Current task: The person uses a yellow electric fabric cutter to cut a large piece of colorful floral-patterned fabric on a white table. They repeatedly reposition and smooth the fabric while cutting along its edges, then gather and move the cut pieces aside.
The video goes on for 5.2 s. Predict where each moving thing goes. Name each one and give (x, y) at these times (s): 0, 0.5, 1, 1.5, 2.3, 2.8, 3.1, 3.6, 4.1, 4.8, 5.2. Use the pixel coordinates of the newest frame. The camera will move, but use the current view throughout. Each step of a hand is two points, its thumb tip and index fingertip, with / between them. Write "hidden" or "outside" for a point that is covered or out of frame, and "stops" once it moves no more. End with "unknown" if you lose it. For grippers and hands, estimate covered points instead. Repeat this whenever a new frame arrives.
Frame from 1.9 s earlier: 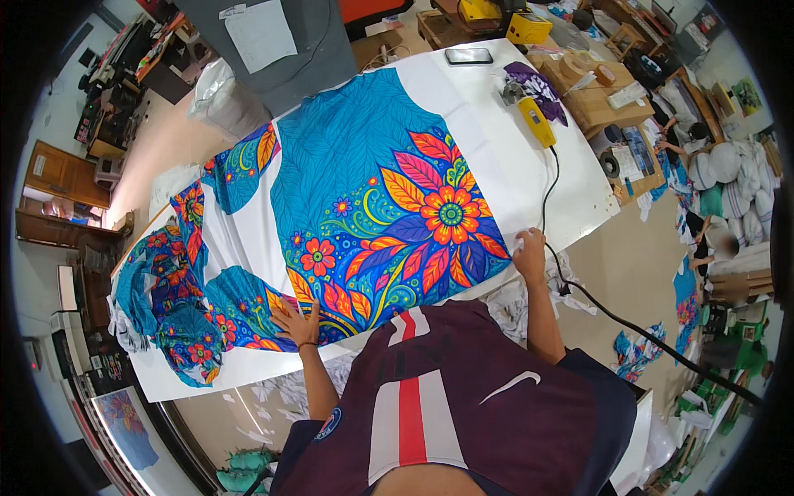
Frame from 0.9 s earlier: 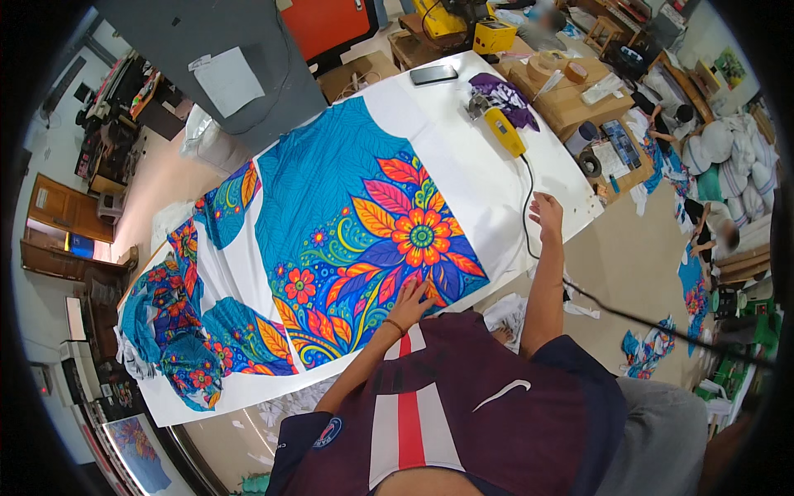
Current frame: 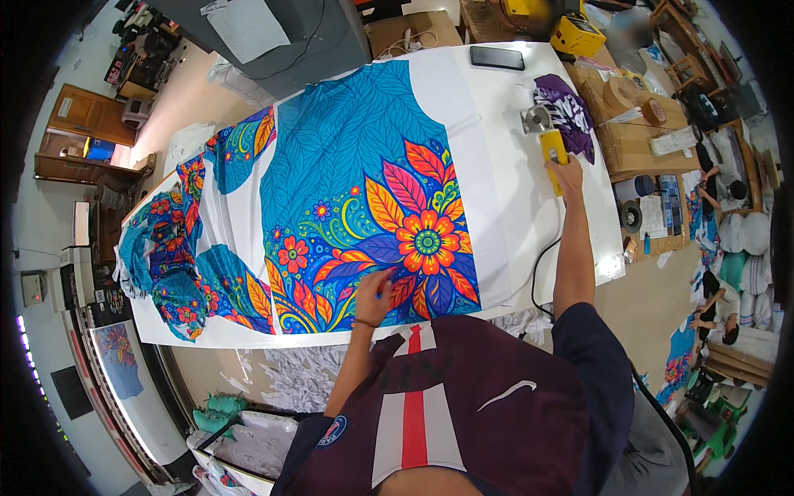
yellow electric fabric cutter: (551, 148) (526, 274) (520, 328) (497, 359) (496, 354) (497, 355) (496, 346) (492, 305) (482, 223) (468, 127) (486, 156)
left hand: (391, 285)/(390, 273) (352, 294)/(334, 275) (340, 315)/(321, 296) (336, 313)/(320, 298) (337, 315)/(321, 302) (336, 315)/(321, 302) (337, 315)/(321, 302) (338, 315)/(322, 303) (340, 315)/(324, 304) (344, 303)/(327, 292) (395, 288)/(366, 251)
right hand: (545, 166)/(558, 161) (517, 291)/(531, 274) (510, 341)/(528, 326) (487, 375)/(513, 358) (491, 365)/(514, 354) (493, 365)/(514, 356) (492, 360)/(515, 346) (490, 321)/(514, 308) (482, 243)/(507, 229) (465, 145)/(486, 136) (486, 173)/(503, 162)

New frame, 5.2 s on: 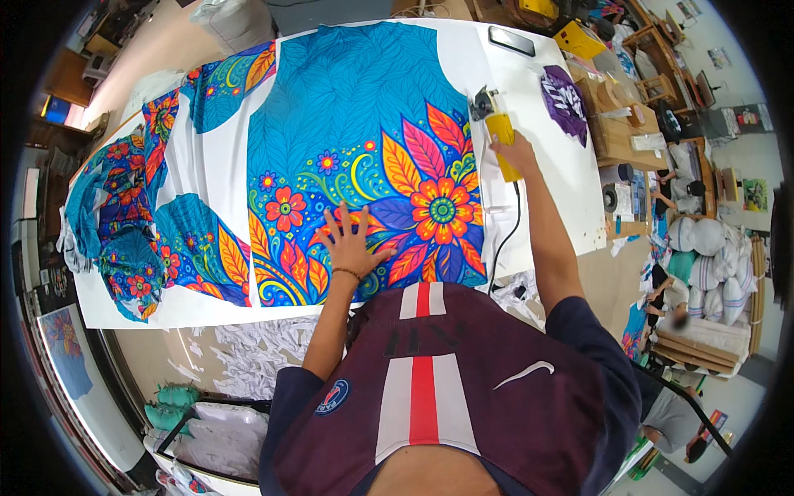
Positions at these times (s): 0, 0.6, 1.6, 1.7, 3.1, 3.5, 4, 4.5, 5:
yellow electric fabric cutter: (499, 130) (507, 245) (482, 187) (481, 184) (506, 193) (508, 286) (490, 233) (477, 216) (469, 200)
colorful floral-patterned fabric: (301, 180) (295, 193) (281, 198) (281, 198) (279, 191) (279, 217) (273, 214) stops
left hand: (394, 251)/(365, 210) (350, 290)/(328, 247) (387, 271)/(382, 258) (387, 271)/(382, 258) (391, 240)/(355, 201) (394, 291)/(362, 253) (395, 249)/(386, 235) (399, 257)/(394, 244) (398, 258)/(393, 244)
right hand: (492, 146)/(505, 140) (502, 267)/(517, 253) (481, 208)/(499, 192) (478, 206)/(497, 191) (496, 204)/(505, 198) (500, 303)/(513, 289) (487, 251)/(505, 236) (474, 236)/(493, 224) (461, 218)/(484, 209)

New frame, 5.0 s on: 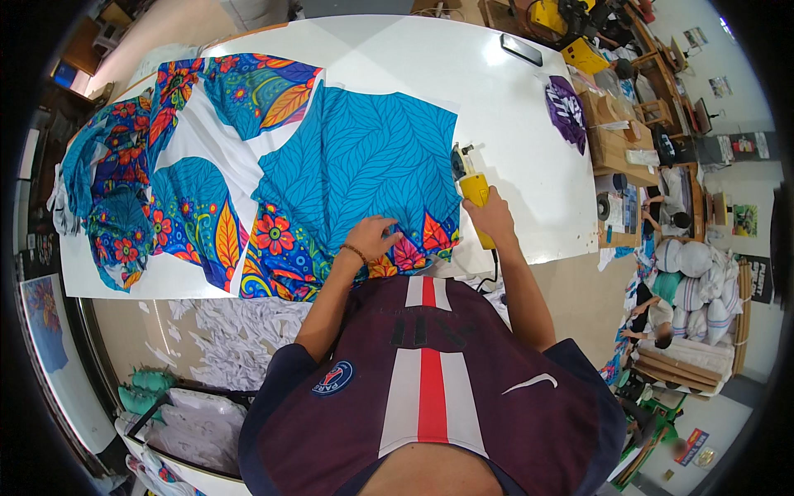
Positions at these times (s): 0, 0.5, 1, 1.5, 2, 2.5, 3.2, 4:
yellow electric fabric cutter: (473, 186) (471, 156) (483, 148) (489, 232) (485, 237) (478, 235) (464, 207) (419, 155)
colorful floral-patterned fabric: (273, 184) (270, 183) (264, 179) (247, 191) (249, 191) (246, 192) (244, 192) (237, 191)
left hand: (399, 238)/(394, 225) (400, 238)/(395, 225) (398, 248)/(379, 200) (323, 290)/(314, 228) (367, 240)/(345, 211) stops
right hand: (465, 203)/(486, 197) (460, 169)/(483, 170) (472, 156)/(489, 158) (487, 249)/(503, 236) (483, 253)/(500, 243) (477, 253)/(492, 237) (466, 227)/(480, 204) (425, 178)/(440, 157)

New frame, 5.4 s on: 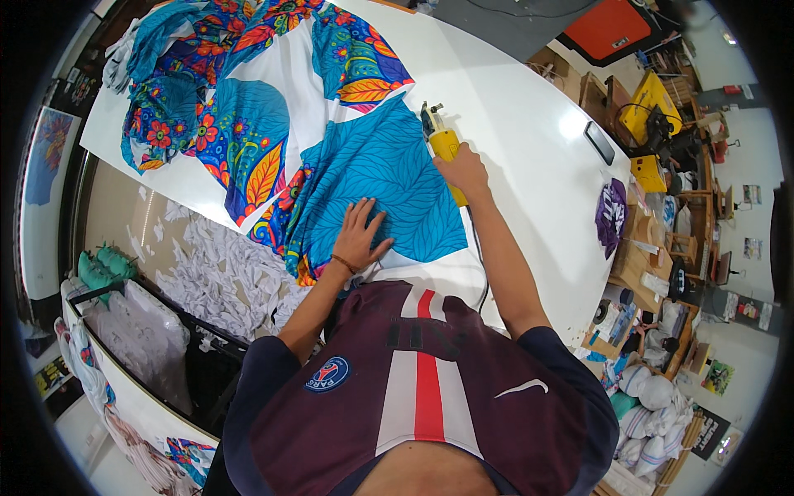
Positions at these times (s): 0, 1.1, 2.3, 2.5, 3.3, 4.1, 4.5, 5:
yellow electric fabric cutter: (443, 144) (460, 176) (471, 159) (526, 198) (571, 261) (577, 285) stops
colorful floral-patterned fabric: (292, 139) (289, 147) (285, 143) (281, 133) (276, 124) (266, 117) (344, 123) (348, 114)
left hand: (391, 241)/(384, 212) (399, 259)/(398, 241) (382, 254)/(381, 242) (354, 194)/(349, 188) (467, 305)/(480, 300) (306, 258)/(305, 247) (352, 248)/(351, 226) (386, 219)/(380, 208)
right hand: (436, 162)/(460, 154) (460, 197)/(481, 178) (471, 170)/(475, 170) (519, 203)/(519, 207) (563, 258)/(568, 266) (405, 233)/(389, 224) (549, 199)/(558, 193) (404, 222)/(405, 215)

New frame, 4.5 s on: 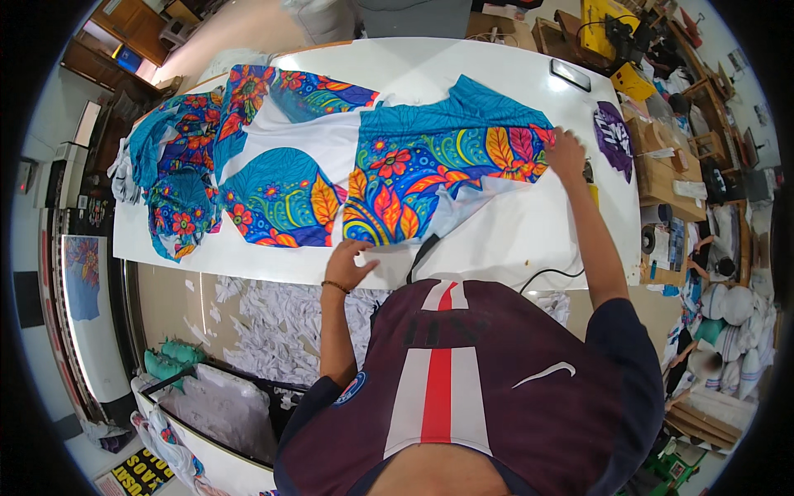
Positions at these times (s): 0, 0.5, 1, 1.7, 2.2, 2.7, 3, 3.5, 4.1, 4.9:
yellow electric fabric cutter: (592, 193) (592, 193) (592, 193) (592, 193) (592, 193) (588, 211) (586, 219) (583, 229) (571, 237) (582, 218)
colorful floral-patterned fabric: (329, 161) (330, 152) (314, 169) (358, 114) (343, 154) (353, 147) (349, 154) (359, 154) (349, 162) (370, 159)
left hand: (377, 265)/(370, 246) (396, 228)/(387, 220) (223, 168)/(206, 164) (157, 87)/(156, 68) (139, 249)/(135, 232) (250, 261)/(242, 241) (270, 250)/(265, 243) (381, 220)/(366, 203) (395, 244)/(366, 213) (378, 245)/(353, 222)
right hand: (542, 149)/(548, 139) (415, 225)/(413, 219) (672, 247)/(687, 224) (627, 63)/(617, 47) (653, 179)/(652, 162) (579, 195)/(577, 179) (587, 201)/(600, 194) (582, 204)/(584, 212) (574, 213)/(578, 224) (568, 216)/(572, 223)

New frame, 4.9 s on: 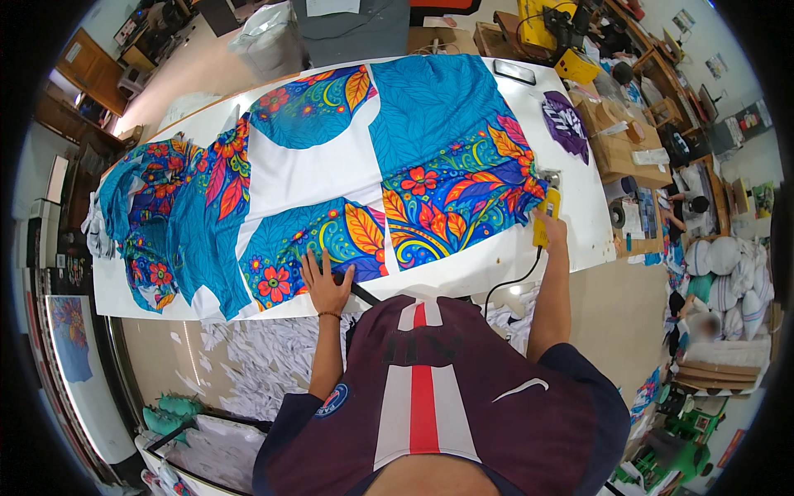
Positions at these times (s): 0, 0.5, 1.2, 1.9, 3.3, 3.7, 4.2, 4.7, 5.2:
yellow electric fabric cutter: (547, 210) (533, 234) (546, 259) (528, 278) (448, 338) (449, 335) (445, 329) (443, 324) (441, 316)
colorful floral-patterned fabric: (333, 186) (332, 188) (337, 200) (331, 197) (325, 228) (322, 227) (318, 226) stops
left hand: (351, 269)/(324, 250) (339, 265)/(317, 250) (375, 292)/(333, 274) (309, 236)/(287, 219) (344, 296)/(341, 284) (321, 287)/(318, 279) (312, 287)/(307, 280) stops
right hand: (534, 211)/(539, 217) (517, 249)/(527, 242) (532, 276)/(543, 269) (512, 292)/(527, 284) (451, 359)/(473, 337) (450, 355)/(473, 334) (447, 349)/(470, 327) (447, 340)/(466, 322) (446, 331)/(465, 317)

